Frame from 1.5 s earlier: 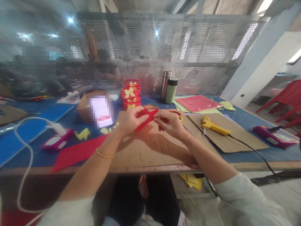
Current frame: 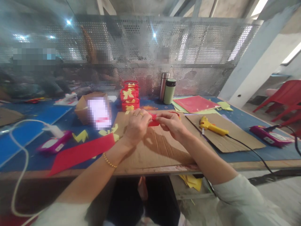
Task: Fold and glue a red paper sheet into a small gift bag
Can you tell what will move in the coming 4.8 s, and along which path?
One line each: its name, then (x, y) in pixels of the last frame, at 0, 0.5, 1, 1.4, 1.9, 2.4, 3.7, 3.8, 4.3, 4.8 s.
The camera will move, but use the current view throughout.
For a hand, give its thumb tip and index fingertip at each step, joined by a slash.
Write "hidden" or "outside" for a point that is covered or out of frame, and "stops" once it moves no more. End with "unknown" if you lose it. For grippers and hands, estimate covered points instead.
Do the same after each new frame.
folded red paper gift bag: (152, 120) (153, 121) (152, 121) (152, 123) (151, 127) (150, 127) (149, 128) (149, 128) (147, 125) (143, 121)
yellow hot glue gun: (210, 126) (210, 126) (210, 126) (210, 126) (210, 126) (210, 126) (209, 124) (207, 124) (201, 117) (171, 110)
left hand: (152, 119)/(151, 122) (152, 118)/(150, 122) (150, 117)/(150, 117) (150, 116)/(151, 116) (150, 116)/(153, 115) (152, 117)/(153, 118) unknown
right hand: (155, 119)/(156, 121) (153, 117)/(156, 120) (155, 120)/(156, 123) (155, 118)/(156, 120) (155, 118)/(151, 118) (157, 120)/(157, 123) (211, 124)/(209, 123) (209, 128)/(209, 126) (202, 120)/(202, 123) (176, 114)/(171, 122)

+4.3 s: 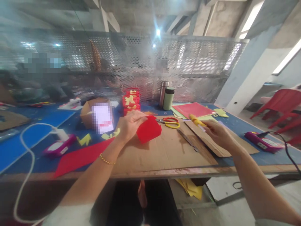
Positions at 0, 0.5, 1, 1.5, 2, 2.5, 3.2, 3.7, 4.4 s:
yellow hot glue gun: (198, 122) (171, 116) (170, 119) (170, 121) (169, 121) (170, 121) (175, 118) (197, 117) (200, 132)
left hand: (146, 117)/(148, 117) (141, 115)/(143, 115) (143, 116)/(145, 116) (144, 117)/(146, 117) (144, 117)/(146, 117) (145, 117)/(147, 117) (144, 117)/(146, 117) (143, 114)/(143, 116) (139, 114)/(139, 115)
right hand: (200, 126)/(199, 128) (175, 120)/(170, 127) (174, 124)/(172, 132) (172, 125)/(170, 132) (173, 126)/(170, 130) (174, 126)/(172, 131) (178, 124)/(172, 126) (200, 121)/(200, 128) (202, 131)/(203, 129)

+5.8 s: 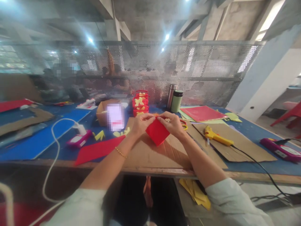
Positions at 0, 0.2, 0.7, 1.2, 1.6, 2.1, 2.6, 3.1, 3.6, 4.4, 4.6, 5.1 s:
folded red paper gift bag: (158, 131) (159, 132) (159, 134) (158, 132) (161, 126) (158, 115) (158, 122) (155, 125) (156, 127) (163, 150) stops
left hand: (155, 118)/(156, 119) (156, 119)/(157, 119) (157, 120)/(157, 121) (157, 118)/(156, 120) (155, 121)/(157, 121) (157, 120)/(156, 121) (141, 105)/(143, 109) (152, 118)/(152, 115) (155, 120)/(153, 118) (158, 143)/(158, 137) (157, 143)/(158, 137) (162, 145)/(164, 149)
right hand: (159, 118)/(158, 121) (159, 118)/(158, 122) (158, 119)/(160, 123) (159, 118)/(159, 121) (164, 113)/(161, 115) (156, 116)/(156, 122) (163, 115)/(164, 119) (158, 118)/(160, 119) (157, 120)/(162, 121) (166, 146)/(166, 140) (166, 145)/(164, 144) (170, 150)/(164, 152)

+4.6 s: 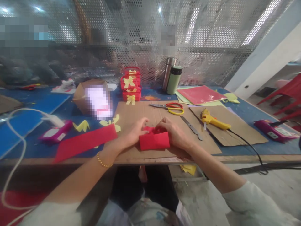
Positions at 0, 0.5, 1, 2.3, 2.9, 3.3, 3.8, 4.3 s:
yellow hot glue gun: (213, 121) (213, 121) (213, 119) (180, 124) (177, 126) (173, 126) (169, 127) (168, 127)
left hand: (149, 131)/(150, 124) (154, 134)/(157, 137) unknown
right hand: (159, 133)/(156, 132) (163, 138)/(157, 140) (217, 122)/(212, 119) (182, 127)/(185, 139) (179, 128)/(179, 139) (175, 128)/(175, 139) (172, 129)/(171, 138) (170, 130)/(173, 139)

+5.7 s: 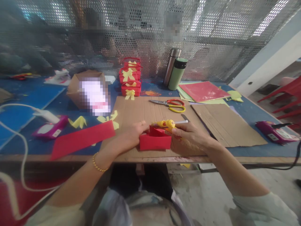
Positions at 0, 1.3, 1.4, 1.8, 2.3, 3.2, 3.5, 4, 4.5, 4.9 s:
yellow hot glue gun: (167, 126) (181, 123) (181, 124) (171, 127) (168, 128) (163, 127) (164, 127) (163, 126) (164, 126) (204, 116)
left hand: (147, 136)/(149, 137) (151, 132)/(154, 133) (152, 133)/(155, 134) (151, 132)/(155, 135) (151, 134)/(152, 137) (153, 133)/(155, 136) (151, 133)/(155, 136) (152, 133)/(155, 136) (151, 133)/(154, 137) (150, 133)/(151, 137)
right hand: (170, 130)/(171, 137) (184, 127)/(184, 135) (183, 128)/(184, 137) (174, 131)/(180, 138) (171, 131)/(180, 138) (167, 130)/(179, 137) (167, 130)/(179, 137) (167, 129)/(179, 137) (168, 129)/(180, 137) (205, 121)/(207, 130)

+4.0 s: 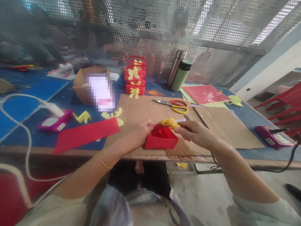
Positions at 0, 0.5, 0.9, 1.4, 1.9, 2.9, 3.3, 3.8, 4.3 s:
yellow hot glue gun: (170, 124) (171, 124) (210, 116) (219, 124) (223, 125) stops
right hand: (173, 128)/(183, 136) (174, 127)/(184, 136) (210, 121)/(211, 130) (216, 125)/(219, 121) (167, 136)/(160, 131) (161, 137)/(157, 131) stops

